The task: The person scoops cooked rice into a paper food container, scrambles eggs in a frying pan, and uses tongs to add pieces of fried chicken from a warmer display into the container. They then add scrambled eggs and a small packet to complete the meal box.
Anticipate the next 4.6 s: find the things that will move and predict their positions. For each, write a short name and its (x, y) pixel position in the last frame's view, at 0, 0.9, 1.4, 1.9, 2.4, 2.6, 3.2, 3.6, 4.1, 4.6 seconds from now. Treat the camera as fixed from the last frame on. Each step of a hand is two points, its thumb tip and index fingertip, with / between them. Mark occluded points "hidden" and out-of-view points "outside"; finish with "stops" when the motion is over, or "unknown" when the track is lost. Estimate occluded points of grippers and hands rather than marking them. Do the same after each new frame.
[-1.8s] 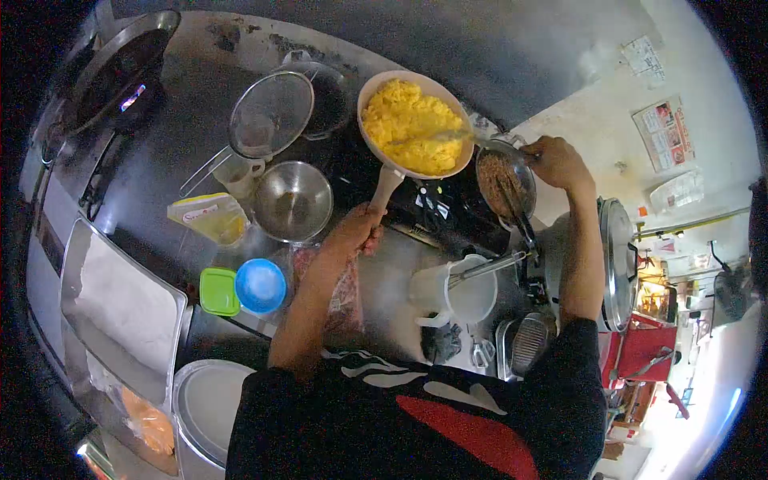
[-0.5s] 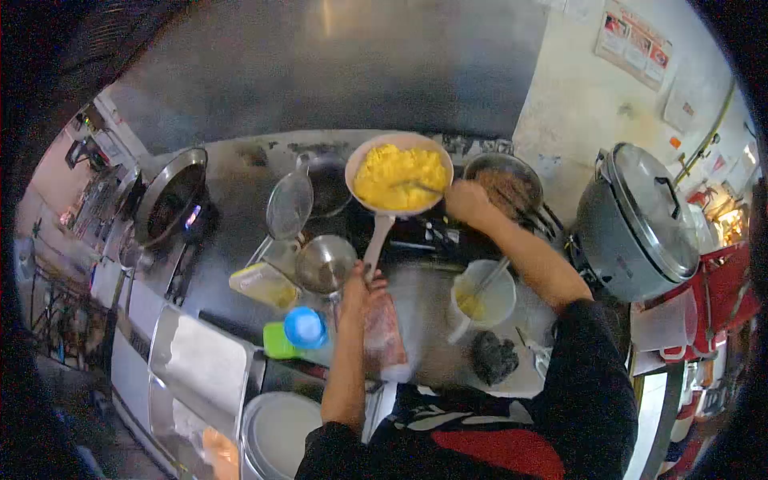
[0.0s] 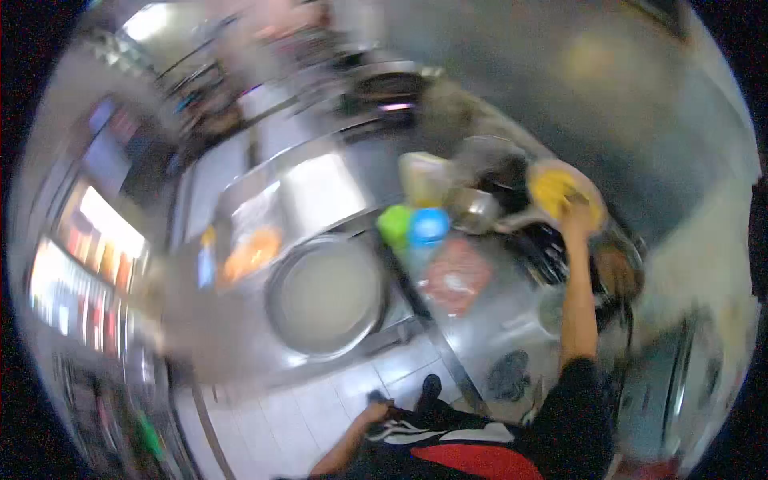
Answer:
left hand: (398, 405)/(398, 406) outside outside outside unknown
right hand: (560, 205)/(564, 198) (286, 442)/(287, 439) outside unknown

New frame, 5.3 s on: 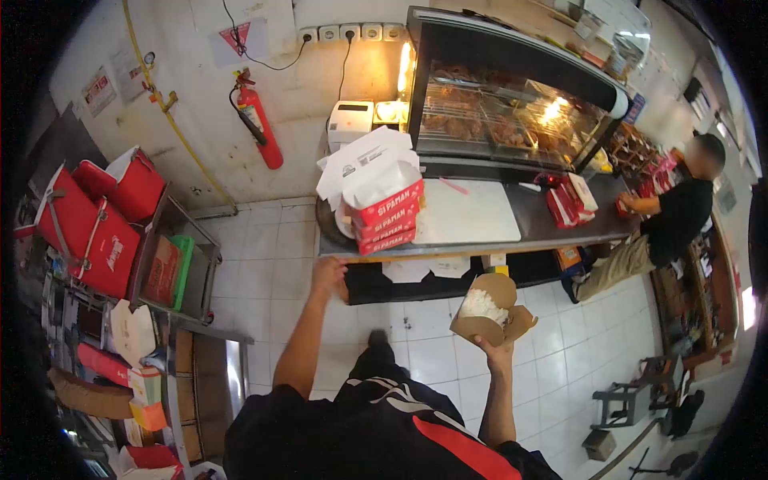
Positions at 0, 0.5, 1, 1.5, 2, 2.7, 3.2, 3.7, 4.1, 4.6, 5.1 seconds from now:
brown paper food box with rice: (488, 312) (504, 235) (507, 204) (498, 202) (496, 197) (535, 205) (563, 215) (528, 210) (539, 214) (538, 216) (504, 199)
white kitchen scale: hidden hidden hidden (307, 166) (295, 156) (476, 159) (490, 217) (488, 221) (500, 221) stops
left hand: (338, 259)/(340, 258) (333, 226)/(328, 226) (332, 224)/(329, 226) (293, 177)/(288, 182) (274, 172)/(269, 176) (452, 160)/(451, 159) (477, 208)/(473, 211) (474, 227)/(467, 230) (473, 218)/(470, 226) (445, 277)/(444, 287) (463, 225)/(464, 234)
right hand: (476, 338)/(499, 317) (491, 252)/(513, 243) (497, 219)/(515, 209) (491, 216)/(505, 207) (490, 211)/(504, 202) (530, 217)/(553, 211) (560, 222)/(572, 217) (526, 219)/(541, 212) (536, 221)/(552, 216) (540, 220)/(544, 217) (508, 211)/(514, 189)

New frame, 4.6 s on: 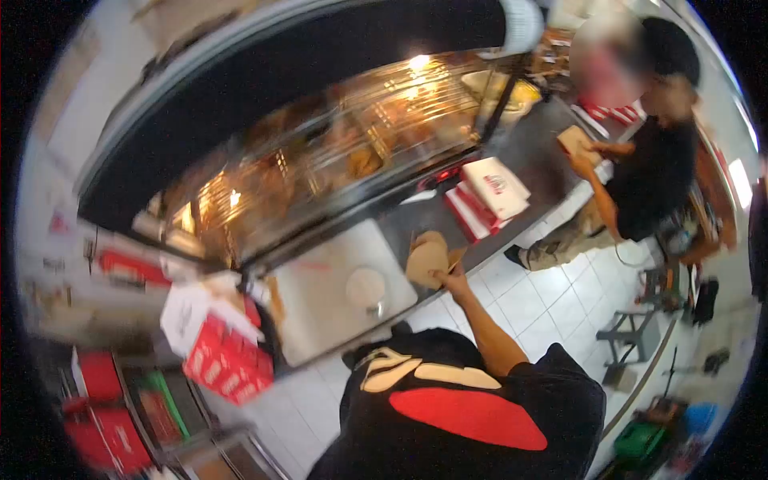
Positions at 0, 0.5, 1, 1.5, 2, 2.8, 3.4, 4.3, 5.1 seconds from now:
brown paper food box with rice: (430, 259) (359, 284) stops
sliding glass warmer door: (240, 198) (240, 198) (240, 198) (240, 198) (240, 198) (240, 198) (239, 197) (262, 190) (360, 152)
left hand: (340, 383)/(347, 385) (321, 342)/(334, 340) (334, 294)/(345, 280) (325, 304)/(336, 293) (338, 339)/(351, 344) (351, 338)/(355, 341) (218, 245)/(204, 243) (247, 230)/(219, 228) (293, 299)/(295, 293)
right hand: (430, 274)/(440, 255) (368, 303)/(368, 262) (377, 285)/(382, 263) (392, 279)/(389, 267) (456, 336)/(456, 341) (446, 354)/(443, 352) (464, 284)/(456, 288) (455, 325)/(452, 324) (383, 254)/(385, 264)

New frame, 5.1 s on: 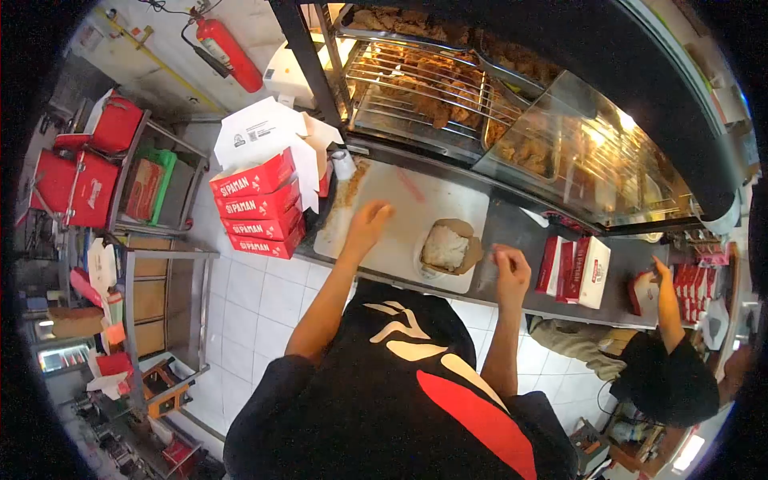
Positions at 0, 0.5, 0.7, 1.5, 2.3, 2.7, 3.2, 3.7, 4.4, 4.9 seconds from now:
long metal tongs: hidden (351, 150) (355, 150) (386, 209) (401, 289) (379, 273) (372, 276) (368, 272) (382, 267) (399, 260)
stack of red and white takeaway boxes: (262, 190) (262, 190) (262, 190) (262, 162) (266, 169) stops
left hand: (387, 210)/(391, 205) (324, 245)/(329, 240) (302, 253)/(308, 249) (236, 173)/(228, 165) (399, 290)/(399, 303) (379, 293)/(379, 304) (375, 298)/(375, 310) (370, 293)/(368, 306) (386, 286)/(385, 293) (405, 299)/(409, 282)
right hand: (502, 251)/(495, 259) (337, 159)/(339, 152) (334, 154)/(338, 152) (396, 234)/(406, 225) (400, 339)/(413, 327) (427, 300)/(434, 282) (427, 297)/(433, 281) (421, 303)/(433, 282) (395, 317)/(406, 292) (401, 315)/(419, 291)

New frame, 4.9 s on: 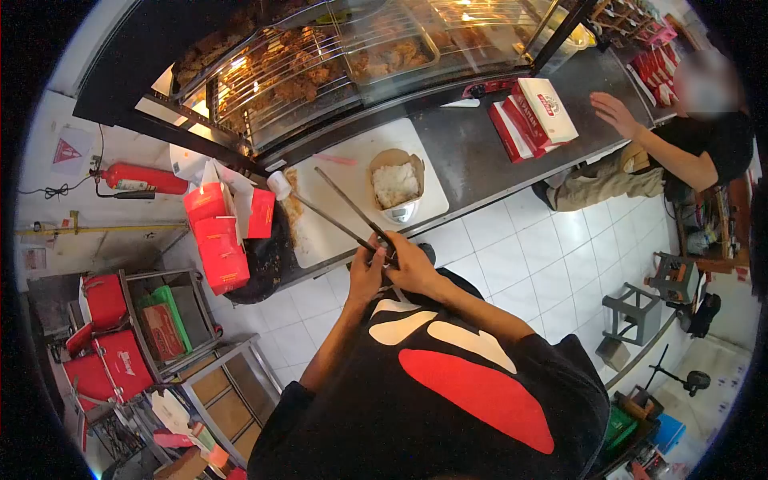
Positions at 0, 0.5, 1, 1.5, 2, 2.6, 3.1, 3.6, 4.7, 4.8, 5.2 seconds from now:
long metal tongs: (350, 221) (344, 135) (250, 20) (279, 12) (397, 201) (296, 24) (285, 1) outside (299, 48) (273, 43) (218, 26)
left hand: (381, 249)/(377, 233) (340, 253)/(362, 247) (299, 261)/(316, 264) (293, 253)/(311, 258) (315, 239)/(331, 248) (305, 236)/(323, 244) (303, 238)/(321, 245) (311, 238)/(326, 246) stops
right hand: (386, 265)/(385, 233) (381, 196)/(388, 164) (284, 12)/outside (304, 32)/(337, 32) (426, 239)/(437, 228) (322, 41)/(347, 23) (301, 6)/(332, 5) (291, 2)/outside (332, 111)/(360, 67) (302, 77)/(327, 39) (227, 20)/(264, 4)

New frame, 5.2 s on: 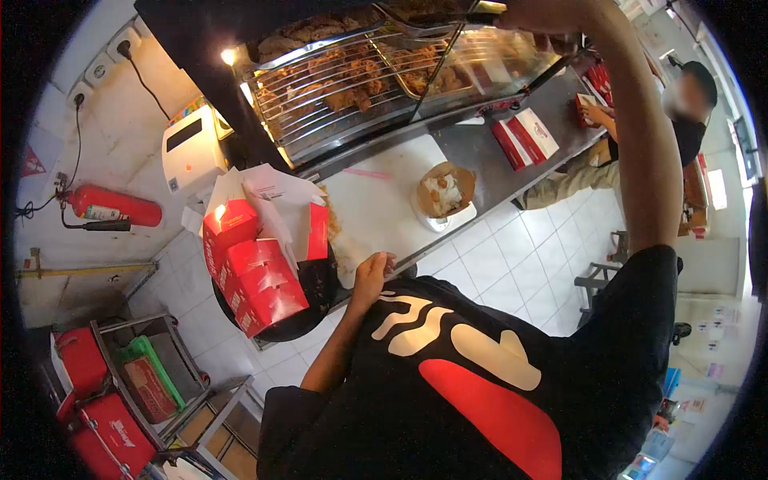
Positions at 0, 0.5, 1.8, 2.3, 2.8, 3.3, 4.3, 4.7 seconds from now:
long metal tongs: (462, 12) (530, 136) (504, 100) (502, 158) (412, 29) (430, 17) (497, 67) (414, 20)
small fried chicken piece: hidden (464, 102) (416, 192) hidden hidden hidden hidden hidden
small fried chicken piece: hidden hidden (414, 55) (440, 194) hidden hidden hidden hidden
left hand: (382, 255)/(394, 259) (376, 250)/(389, 256) (361, 259)/(374, 265) (365, 265)/(377, 271) (365, 268)/(377, 273) (367, 267)/(378, 270) (358, 267)/(369, 269) (358, 269)/(370, 271)
right hand: (514, 26)/(539, 37) (581, 168)/(582, 163) (553, 155)/(556, 145) (529, 201)/(537, 197) (467, 33)/(478, 32) (475, 40)/(504, 53) (537, 118)/(552, 114) (452, 18)/(462, 16)

